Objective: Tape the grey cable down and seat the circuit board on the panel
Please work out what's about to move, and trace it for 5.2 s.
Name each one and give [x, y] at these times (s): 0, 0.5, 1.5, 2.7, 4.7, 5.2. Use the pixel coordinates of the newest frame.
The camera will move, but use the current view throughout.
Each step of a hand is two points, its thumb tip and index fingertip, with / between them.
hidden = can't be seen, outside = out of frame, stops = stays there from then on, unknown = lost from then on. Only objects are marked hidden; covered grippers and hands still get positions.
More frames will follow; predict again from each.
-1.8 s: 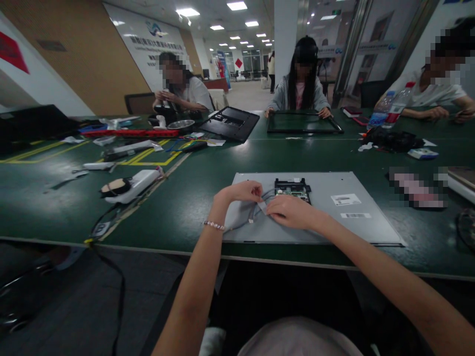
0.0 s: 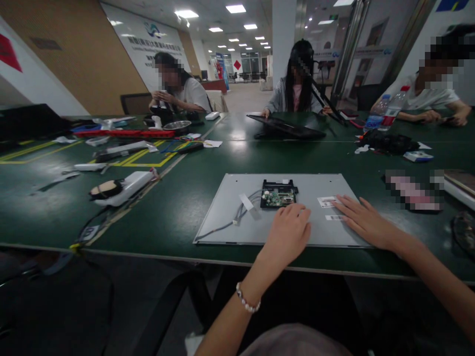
grey metal display panel: [288, 208] [256, 204] [236, 202] [236, 202] [242, 201] [251, 203]
circuit board in black bracket: [279, 196] [279, 196] [228, 183] [223, 178] stops
long grey tape strip: [246, 202] [246, 202] [246, 202] [190, 182] [215, 162] [215, 162]
left hand: [308, 223]/[311, 217] [306, 226]/[309, 218] [240, 192]/[236, 185] [187, 175]/[187, 180] [182, 180]/[179, 177] unknown
right hand: [344, 220]/[332, 203] [308, 215]/[300, 202] [279, 210]/[275, 196] [279, 210]/[275, 197] [284, 205]/[281, 191] [309, 174]/[306, 170]

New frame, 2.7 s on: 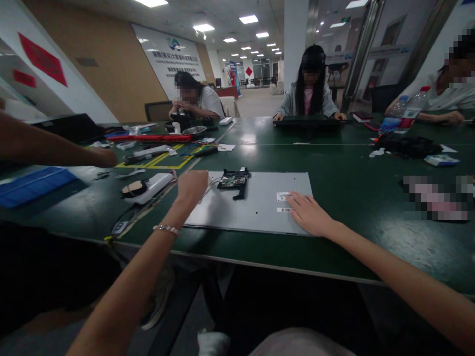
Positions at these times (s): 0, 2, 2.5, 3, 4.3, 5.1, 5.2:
grey metal display panel: [249, 202] [254, 201] [263, 202] [277, 205] [309, 209] stops
circuit board in black bracket: [233, 182] [233, 182] [233, 182] [233, 182] [233, 182] [233, 182] [293, 184]
long grey tape strip: [209, 182] [229, 163] stops
right hand: [291, 211]/[287, 199] [296, 206]/[293, 193] [321, 176]/[318, 172] [332, 173]/[331, 169] [346, 184]/[351, 175] [347, 188]/[349, 183] [346, 188]/[349, 183]

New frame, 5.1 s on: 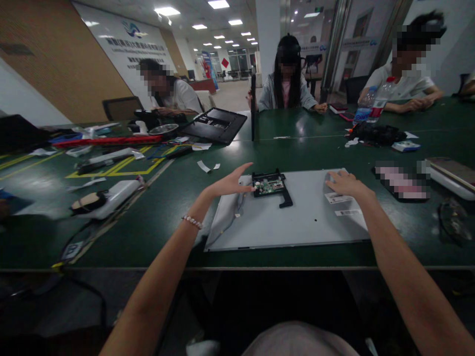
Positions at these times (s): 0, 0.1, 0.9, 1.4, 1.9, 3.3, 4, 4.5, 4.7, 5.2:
circuit board in black bracket: [269, 185] [268, 185] [285, 193] [285, 196] stops
long grey tape strip: [203, 166] [203, 166] [203, 166] [203, 166] [203, 166] [265, 167] [260, 172] [257, 175] [250, 175] [250, 176]
short grey tape strip: [217, 166] [217, 166] [217, 166] [217, 166] [217, 166] [269, 166] [292, 174] [297, 178] [296, 177] [287, 180]
left hand: [253, 191]/[253, 164] [257, 197]/[260, 166] [273, 208]/[280, 176] [272, 211]/[278, 179] [223, 169]/[220, 163] [264, 169]/[266, 169] [285, 178]/[293, 177] [253, 181]/[258, 183] [256, 185]/[257, 186] [274, 196]/[273, 181]
right hand: [325, 182]/[328, 176] [325, 182]/[327, 176] [325, 181]/[328, 175] [320, 183]/[325, 175] [320, 183]/[324, 176] [301, 178]/[297, 165] [295, 175]/[294, 175] [299, 178]/[298, 178] [299, 178]/[295, 175] [289, 181]/[283, 183]

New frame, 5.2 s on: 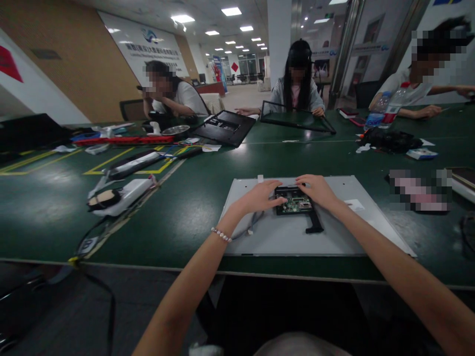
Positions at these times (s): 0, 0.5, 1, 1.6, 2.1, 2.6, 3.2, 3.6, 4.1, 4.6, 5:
grey metal display panel: [300, 214] [300, 214] [300, 214] [300, 214] [300, 214] [300, 214] [300, 214] [300, 214] [300, 214] [299, 214] [287, 212]
long grey tape strip: [260, 179] [260, 179] [261, 183] [263, 185] [260, 184] [263, 217] [258, 212] [259, 214] [262, 217] [186, 214] [186, 214]
left hand: [285, 200]/[283, 184] [283, 199]/[281, 181] [262, 183]/[263, 175] [261, 190]/[267, 180] [255, 184]/[259, 179] [255, 212]/[258, 208] [258, 216]/[257, 205] [261, 219]/[261, 214] [266, 219]/[260, 209] [259, 212]/[252, 197] [248, 211]/[243, 198]
right hand: [299, 185]/[293, 187] [301, 187]/[295, 187] [302, 186]/[296, 187] [303, 186]/[297, 185] [304, 183]/[297, 182] [283, 207]/[269, 205] [270, 221]/[267, 226] [272, 225]/[266, 227] [283, 261]/[271, 231] [353, 224]/[341, 202] [334, 220]/[324, 199]

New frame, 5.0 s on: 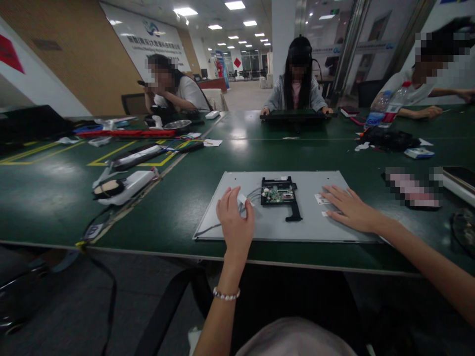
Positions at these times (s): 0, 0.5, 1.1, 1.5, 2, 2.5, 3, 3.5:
grey metal display panel: [284, 205] [253, 200] [238, 199] [227, 198] stops
circuit board in black bracket: [278, 192] [278, 192] [278, 192] [223, 184] [217, 178] stops
long grey tape strip: [243, 199] [243, 199] [243, 199] [243, 199] [243, 199] [243, 199] [184, 194] hidden
left hand: [246, 202]/[242, 189] [246, 202]/[243, 190] [251, 204]/[251, 193] [233, 193]/[229, 182] [228, 182]/[225, 179] [222, 181]/[219, 178] [180, 195]/[184, 194] [202, 155]/[204, 154]
right hand: [328, 214]/[320, 194] [287, 210]/[282, 192] unknown

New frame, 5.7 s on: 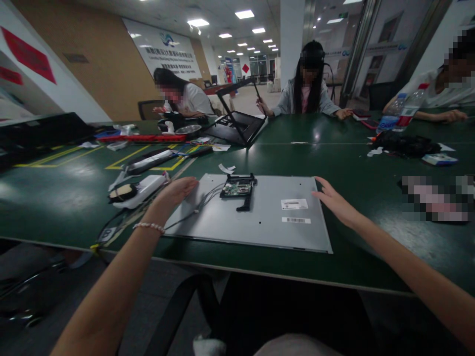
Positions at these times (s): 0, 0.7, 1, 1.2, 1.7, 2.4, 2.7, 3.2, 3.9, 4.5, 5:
grey metal display panel: [255, 211] [282, 213] [293, 212] [299, 212] [305, 212] stops
circuit board in black bracket: [237, 188] [237, 188] [237, 188] [237, 188] [237, 188] [283, 190] [285, 190] [296, 199] stops
left hand: [194, 180]/[198, 180] [215, 185]/[218, 180] [228, 186]/[227, 180] [233, 187]/[232, 181] [242, 187]/[237, 179] [278, 201]/[274, 168] [277, 204]/[281, 175] [291, 215]/[290, 180] [273, 187]/[271, 170] [232, 168]/[234, 168] [234, 166]/[232, 169]
right hand: [311, 193]/[312, 178] [346, 184]/[345, 172] [352, 182]/[353, 173] [351, 184]/[353, 174] [348, 192]/[353, 179] [342, 197]/[346, 185] [342, 199]/[342, 189] [343, 199]/[343, 189] [341, 199]/[341, 186] [333, 202]/[331, 192] [336, 200]/[333, 192]

